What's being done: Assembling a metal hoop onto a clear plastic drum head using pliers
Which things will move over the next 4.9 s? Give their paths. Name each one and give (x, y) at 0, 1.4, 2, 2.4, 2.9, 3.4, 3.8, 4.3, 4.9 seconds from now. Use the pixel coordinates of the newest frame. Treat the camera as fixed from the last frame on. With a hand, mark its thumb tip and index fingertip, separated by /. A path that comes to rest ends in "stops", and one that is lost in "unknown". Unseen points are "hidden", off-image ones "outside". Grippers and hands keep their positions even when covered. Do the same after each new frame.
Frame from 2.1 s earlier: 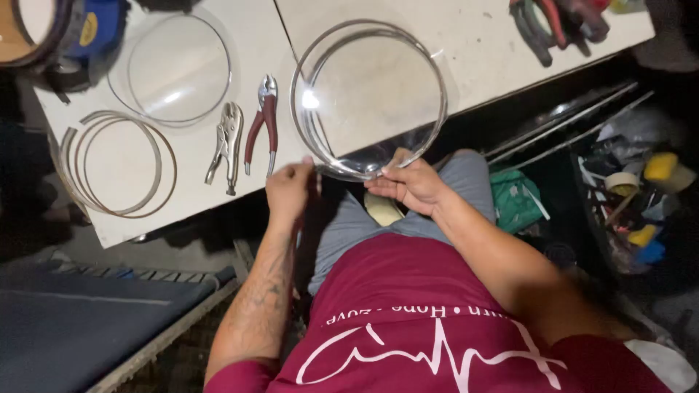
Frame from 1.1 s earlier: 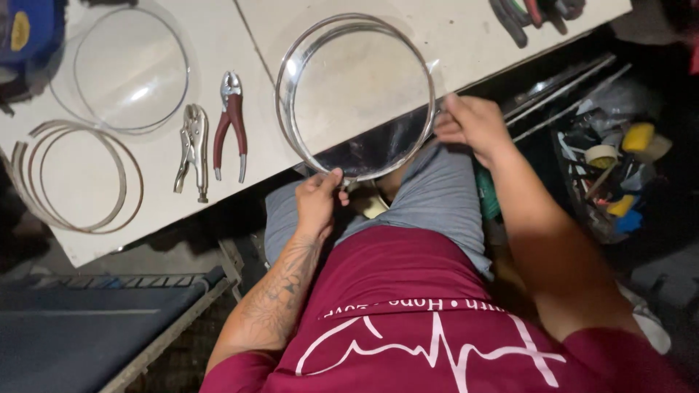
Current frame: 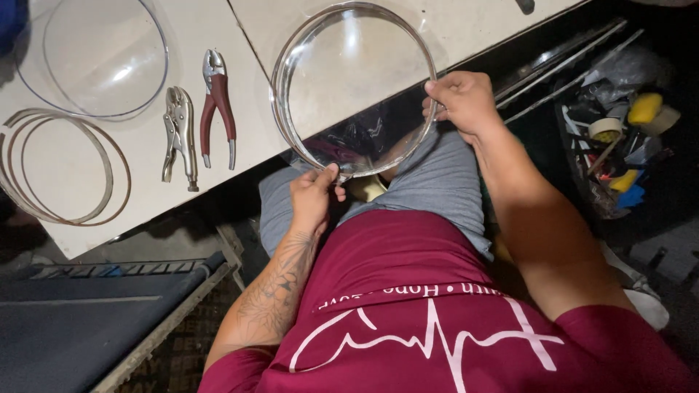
right hand: (429, 87)/(430, 92) (433, 89)/(431, 91) (434, 89)/(431, 94) (435, 88)/(437, 91) (439, 71)/(437, 83) (432, 78)/(433, 85) (430, 81)/(432, 85) (434, 83)/(433, 85) (436, 84)/(435, 86)

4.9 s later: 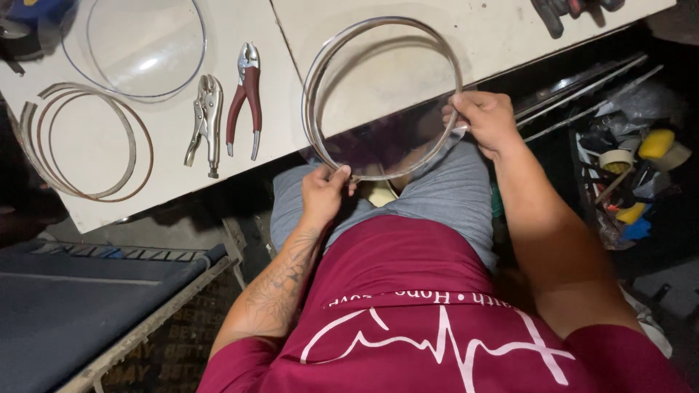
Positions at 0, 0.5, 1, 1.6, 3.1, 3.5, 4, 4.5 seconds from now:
large clear drum head with metal hoop: (382, 98) (382, 99) (378, 95) (376, 94) (377, 80) (377, 79) (377, 69) (431, 29)
left hand: (345, 170)/(344, 176) (345, 168)/(345, 170) (338, 163)/(338, 168) (337, 164)/(338, 171) (344, 153)/(343, 158) (341, 150)/(339, 156) (329, 157)/(339, 143) (358, 138)/(361, 111)
right hand: (456, 97)/(454, 99) (453, 97)/(451, 98) (454, 92)/(452, 94) (452, 92)/(449, 96) (436, 125)/(430, 128) (437, 121)/(431, 125) (425, 128)/(415, 127) (455, 118)/(455, 110)

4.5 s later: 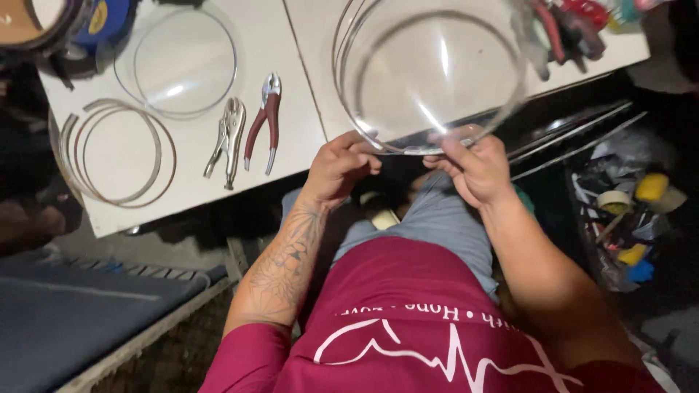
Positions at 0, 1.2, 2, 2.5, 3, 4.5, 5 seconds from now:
large clear drum head with metal hoop: (429, 68) outside outside outside outside (644, 6) outside
left hand: (363, 159)/(366, 135) (487, 95)/(508, 62) (481, 104)/(499, 72) (491, 109)/(502, 78) (496, 103)/(504, 75) (474, 97)/(463, 93) (437, 93)/(433, 88)
right hand: (450, 144)/(450, 137) (574, 176)/(625, 183) (576, 155)/(635, 116) (579, 152)/(635, 111) (573, 147)/(610, 114) (525, 128)/(540, 108) outside

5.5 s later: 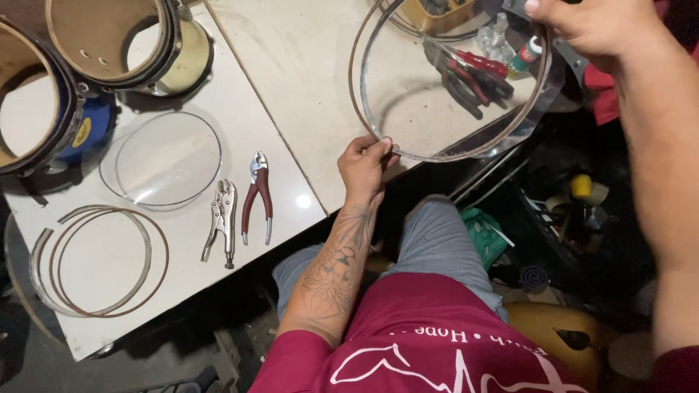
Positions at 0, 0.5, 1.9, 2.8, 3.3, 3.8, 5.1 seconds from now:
large clear drum head with metal hoop: (450, 66) (450, 66) (488, 135) (481, 128) (470, 108) (364, 140) (337, 144)
left hand: (384, 142)/(380, 139) (386, 142)/(382, 140) (414, 157)/(412, 148) (408, 154)/(407, 144) (386, 158)/(380, 148) (316, 184)/(309, 179) (287, 173)/(255, 165)
right hand: (538, 8)/(545, 13) (536, 9)/(536, 14) (558, 160)/(584, 173) (548, 152)/(571, 164) (564, 103)/(576, 96) (421, 112)/(424, 115) (418, 109)/(412, 110)

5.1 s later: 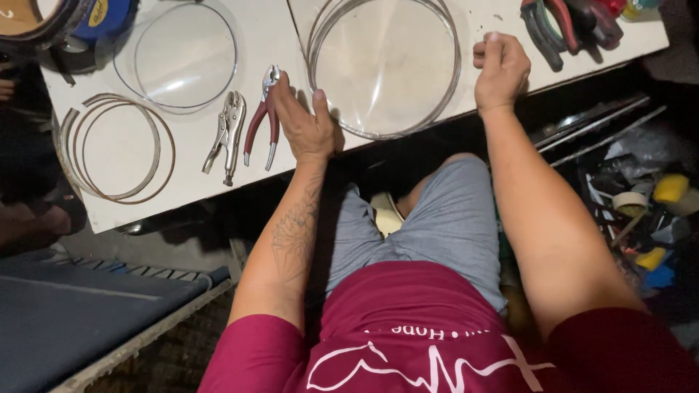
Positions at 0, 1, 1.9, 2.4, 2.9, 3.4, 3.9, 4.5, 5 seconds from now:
small clear plastic drum head: (176, 57) (176, 57) (176, 57) (176, 57) (176, 57) (176, 57) (183, 65) (140, 106) (116, 146)
left hand: (318, 92)/(283, 75) (323, 95)/(288, 74) (332, 98)/(294, 75) (329, 96)/(292, 74) (329, 96)/(294, 74) (324, 101)/(285, 79) (149, 128)/(149, 130) (96, 165)/(93, 156) (105, 201)/(111, 202)
right hand: (495, 38)/(486, 39) (477, 41)/(477, 50) (476, 41)/(477, 48) (474, 39)/(473, 44) (470, 42)/(470, 44) stops

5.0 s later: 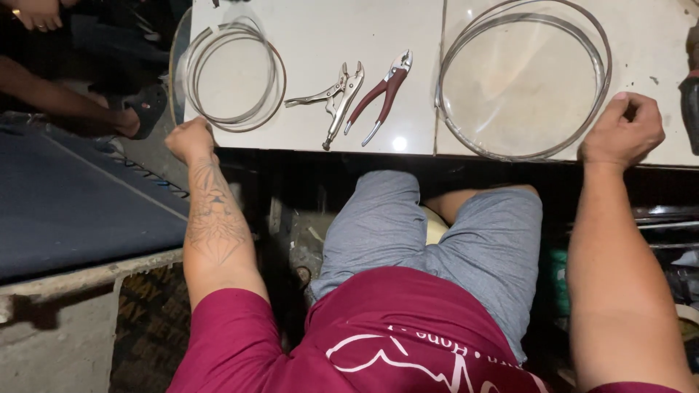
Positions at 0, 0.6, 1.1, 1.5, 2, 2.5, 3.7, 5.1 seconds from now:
large clear drum head with metal hoop: (524, 82) (524, 82) (524, 82) (524, 82) (524, 82) (524, 82) (512, 74) (531, 70)
silver locking pliers: (336, 100) (336, 100) (345, 87) (365, 72) stops
left hand: (199, 120)/(204, 123) (189, 106)/(169, 115) (351, 105)/(341, 83) (371, 82)/(364, 66) (363, 84)/(359, 75) (362, 84)/(358, 76) (361, 91)/(361, 70) (439, 123)/(437, 95)
right hand: (624, 97)/(622, 99) (620, 98)/(620, 98) (618, 97)/(616, 98) (609, 95)/(608, 95) (603, 103)/(608, 122) (613, 100)/(614, 99) (590, 83)/(599, 93) (582, 83)/(594, 84)

